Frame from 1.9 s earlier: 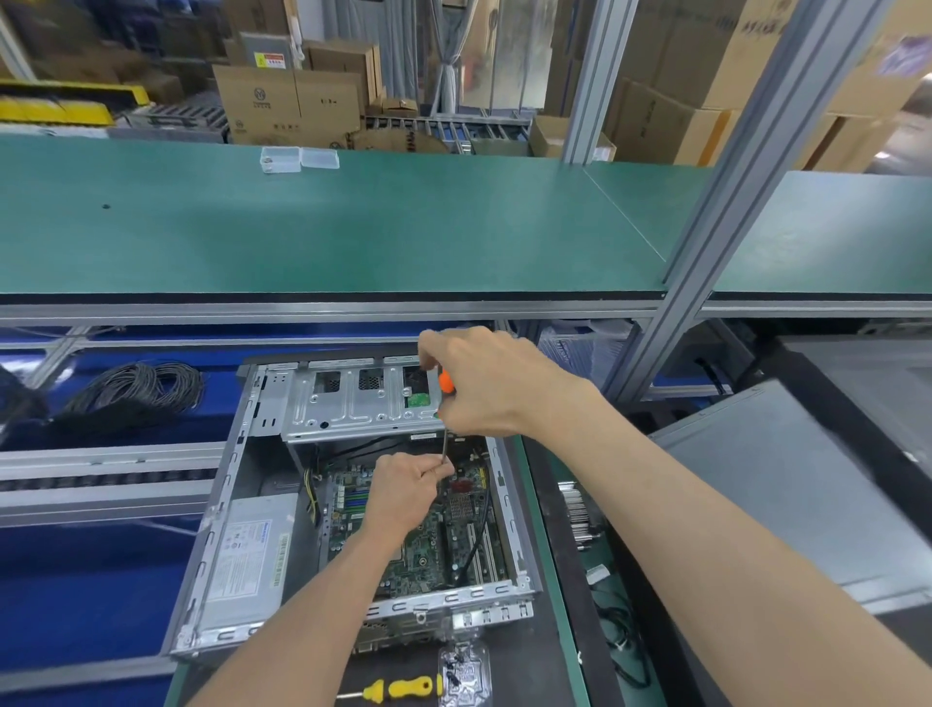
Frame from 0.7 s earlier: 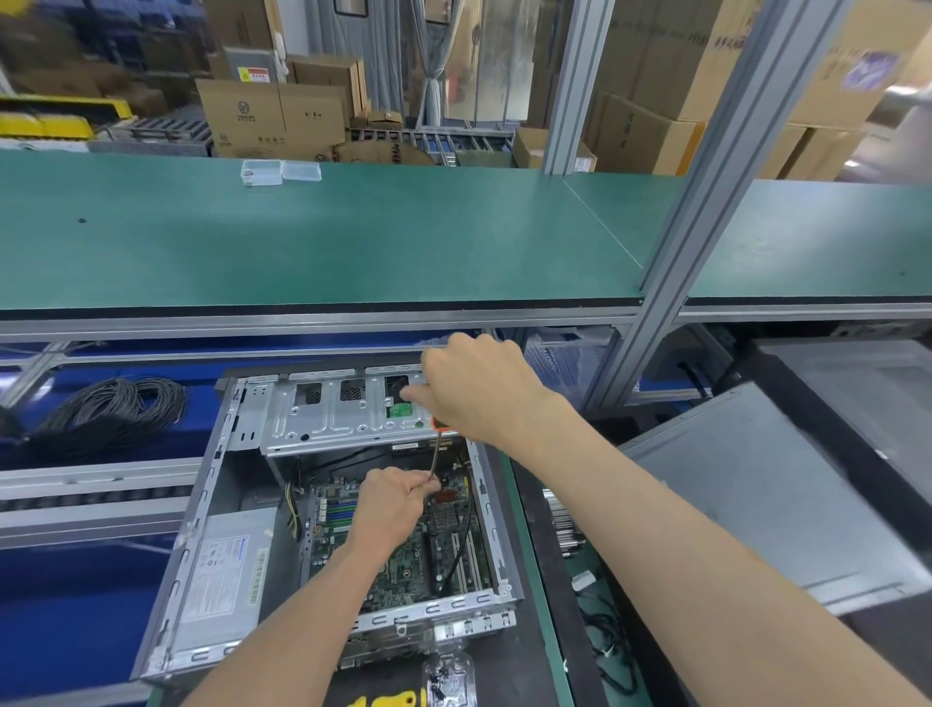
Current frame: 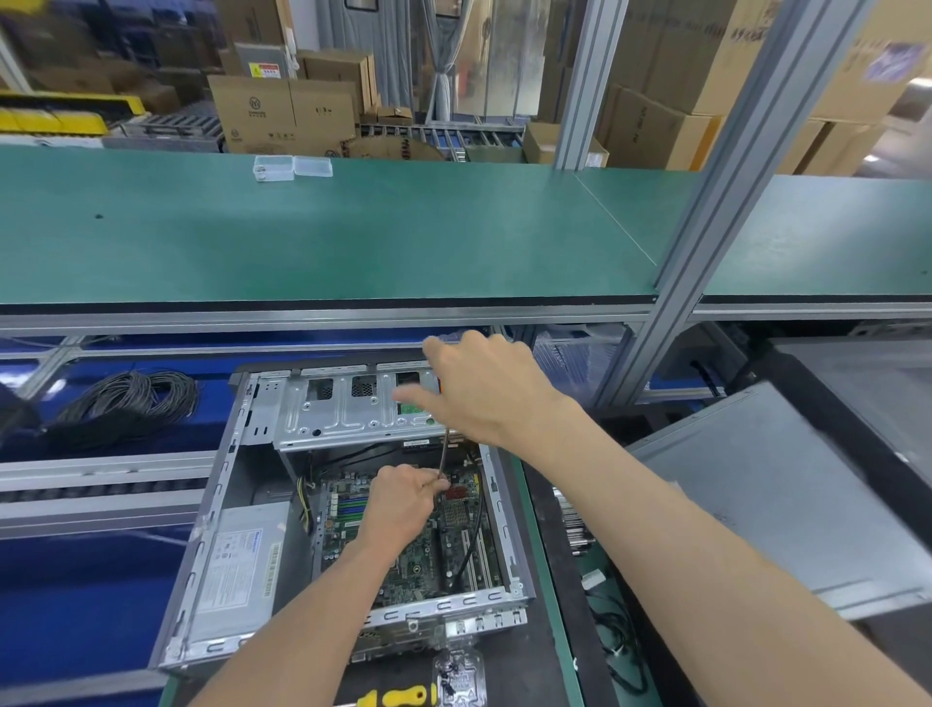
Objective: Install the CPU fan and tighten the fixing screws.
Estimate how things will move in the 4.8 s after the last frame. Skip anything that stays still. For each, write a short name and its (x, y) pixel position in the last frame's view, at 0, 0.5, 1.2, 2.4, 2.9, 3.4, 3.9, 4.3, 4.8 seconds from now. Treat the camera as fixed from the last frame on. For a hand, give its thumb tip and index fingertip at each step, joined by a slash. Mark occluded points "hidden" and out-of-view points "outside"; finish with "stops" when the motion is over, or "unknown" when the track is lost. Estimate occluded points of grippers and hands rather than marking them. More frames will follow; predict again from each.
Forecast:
orange and black screwdriver: (446, 430) (443, 435) (444, 435) (450, 378) (449, 362) (452, 376) (445, 377) (435, 360) (456, 391)
left hand: (441, 475)/(444, 483) (437, 475)/(444, 481) (441, 478)/(440, 477) (396, 513)/(408, 506) (411, 512)/(397, 534) (390, 500)/(403, 502) (382, 498)/(387, 512) (383, 502)/(395, 504) (379, 478)/(372, 485)
right hand: (410, 384)/(445, 362) (427, 388)/(441, 380) (409, 390)/(442, 369) (456, 370)/(450, 358) (452, 345)/(449, 332) (456, 369)/(453, 350) (449, 372)/(449, 358) (431, 345)/(433, 334) (455, 377)/(457, 356)

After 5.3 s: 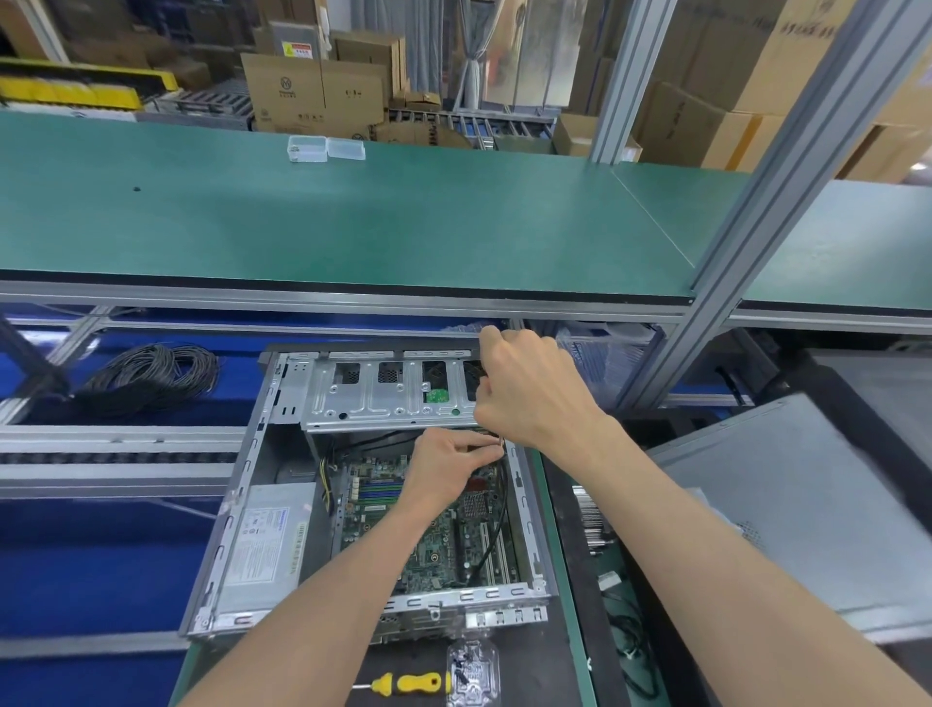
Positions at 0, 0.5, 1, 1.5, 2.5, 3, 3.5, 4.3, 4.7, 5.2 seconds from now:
orange and black screwdriver: (494, 396) (494, 395) (494, 390) (493, 386) (500, 377) (498, 382) (498, 397) (499, 389) (481, 392) (500, 421)
left hand: (502, 448)/(502, 438) (503, 446)/(502, 437) (501, 446)/(502, 437) (501, 444)/(501, 436) (502, 442)/(501, 435) (503, 441)/(502, 432) (502, 444)/(504, 435) (502, 449)/(507, 447) (498, 455)/(501, 454) (500, 457)/(507, 458)
right hand: (491, 377)/(496, 357) (496, 376)/(498, 357) (498, 374)/(500, 358) (500, 375)/(504, 357) (504, 369)/(509, 357) (503, 369)/(508, 356) (490, 359)/(505, 356) (499, 387)/(479, 361) (474, 396)/(463, 366) (468, 368)/(494, 357)

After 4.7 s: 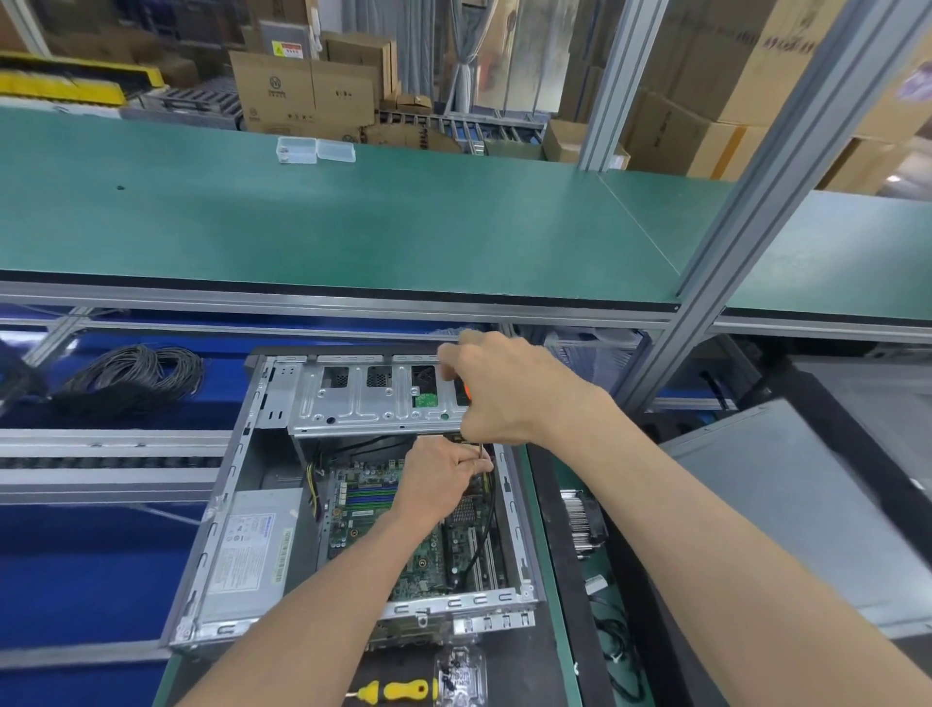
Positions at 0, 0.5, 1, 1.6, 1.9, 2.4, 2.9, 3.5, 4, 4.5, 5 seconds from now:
orange and black screwdriver: (470, 398) (489, 427) (468, 407) (474, 422) (479, 428) (485, 427) (487, 422) (488, 423) (486, 426) (490, 415) (495, 420)
left hand: (486, 460)/(489, 459) (488, 462)/(495, 463) (484, 471)/(481, 466) (474, 499)/(469, 482) (466, 494)/(477, 485) (464, 490)/(469, 481) (468, 491)/(466, 481) (467, 490)/(468, 486) (473, 492)/(466, 481) (466, 491)/(467, 485) (463, 491)/(466, 488)
right hand: (463, 402)/(452, 372) (457, 374)/(483, 363) (475, 410)/(458, 397) (457, 388)/(443, 379) (447, 383)/(450, 363) (460, 399)/(462, 367) (472, 382)/(474, 371) (458, 389)/(482, 351) (475, 387)/(469, 366) (469, 404)/(472, 365) (476, 376)/(486, 358)

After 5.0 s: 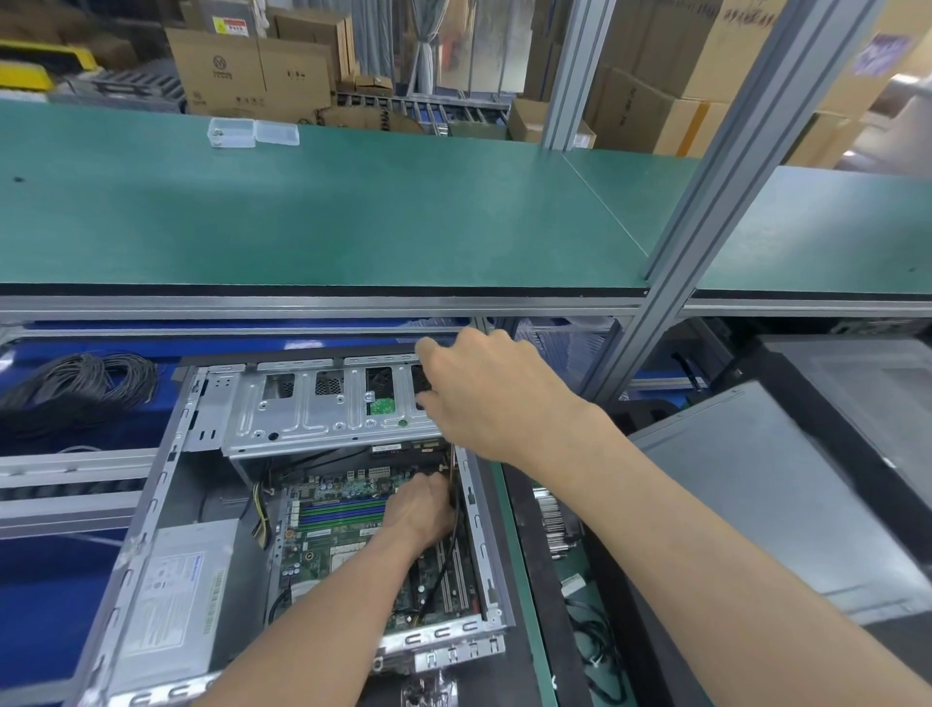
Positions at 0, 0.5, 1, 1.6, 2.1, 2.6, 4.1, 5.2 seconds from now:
orange and black screwdriver: (447, 434) (453, 405) (436, 355) (413, 380) (390, 404) (382, 407) (402, 456) (417, 464)
left hand: (428, 501)/(431, 497) (437, 502)/(437, 505) (410, 509)/(387, 517) (347, 486)/(330, 513) (398, 530)/(404, 531) (405, 530)/(410, 523) (426, 573)/(427, 575) (426, 583)/(428, 575)
right hand: (424, 385)/(434, 363) (459, 408)/(440, 376) (433, 325)/(430, 291) (399, 355)/(399, 321) (348, 371)/(368, 338) (336, 379)/(352, 337) (351, 441)/(397, 465) (372, 447)/(408, 472)

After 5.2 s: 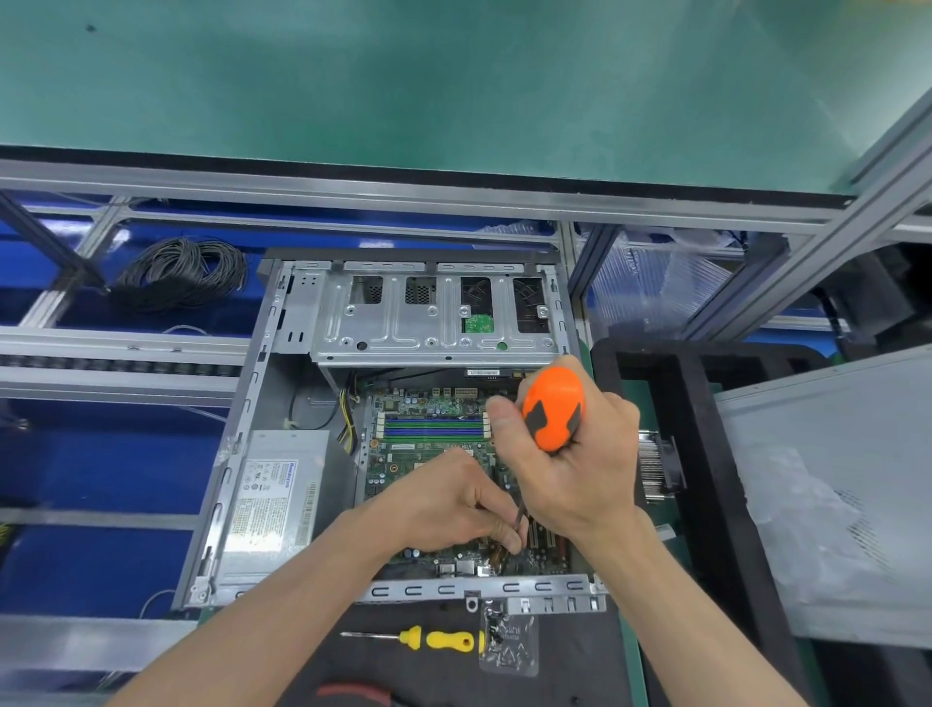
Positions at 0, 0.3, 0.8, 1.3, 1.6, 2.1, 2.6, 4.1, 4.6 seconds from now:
orange and black screwdriver: (550, 415) (546, 418) (528, 434) (517, 429) (521, 425) (514, 433) (529, 434) (509, 442) (504, 444)
left hand: (524, 529)/(525, 519) (522, 526)/(523, 516) (512, 537)/(515, 526) (514, 527)/(513, 530) (520, 530)/(516, 530) (523, 534)/(516, 532) (530, 536)/(513, 534) (521, 544)/(529, 537) (519, 550)/(524, 541)
right hand: (497, 388)/(532, 420) (490, 391)/(527, 423) (468, 411)/(496, 412) (464, 399)/(518, 392) (459, 402)/(525, 370) (490, 429)/(470, 395) (501, 438)/(475, 406) (470, 419)/(480, 401) (505, 447)/(457, 422)

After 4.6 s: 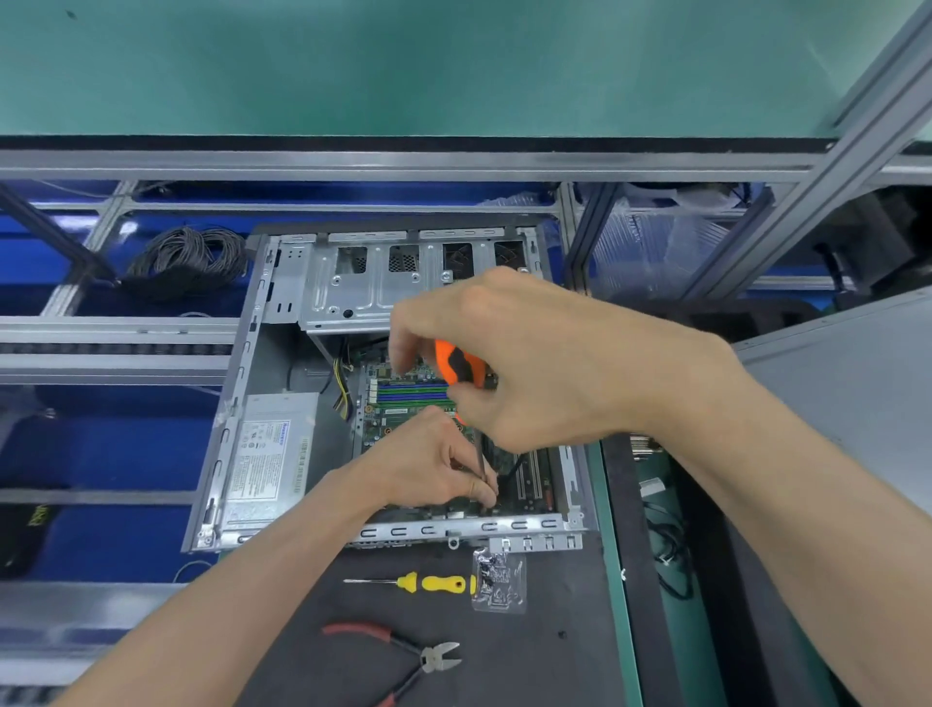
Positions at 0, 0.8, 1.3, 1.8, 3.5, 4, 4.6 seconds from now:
orange and black screwdriver: (460, 382) (473, 373) (480, 365) (459, 389) (468, 453) (464, 437) (503, 424)
left hand: (499, 494)/(503, 485) (504, 493)/(509, 483) (504, 501)/(507, 484) (500, 518)/(508, 510) (498, 542)/(494, 531) unknown
right hand: (462, 385)/(416, 364) (481, 376)/(425, 349) (437, 371)/(446, 347) (406, 402)/(439, 383) (472, 477)/(428, 438) (398, 442)/(448, 403) (496, 423)/(467, 406)

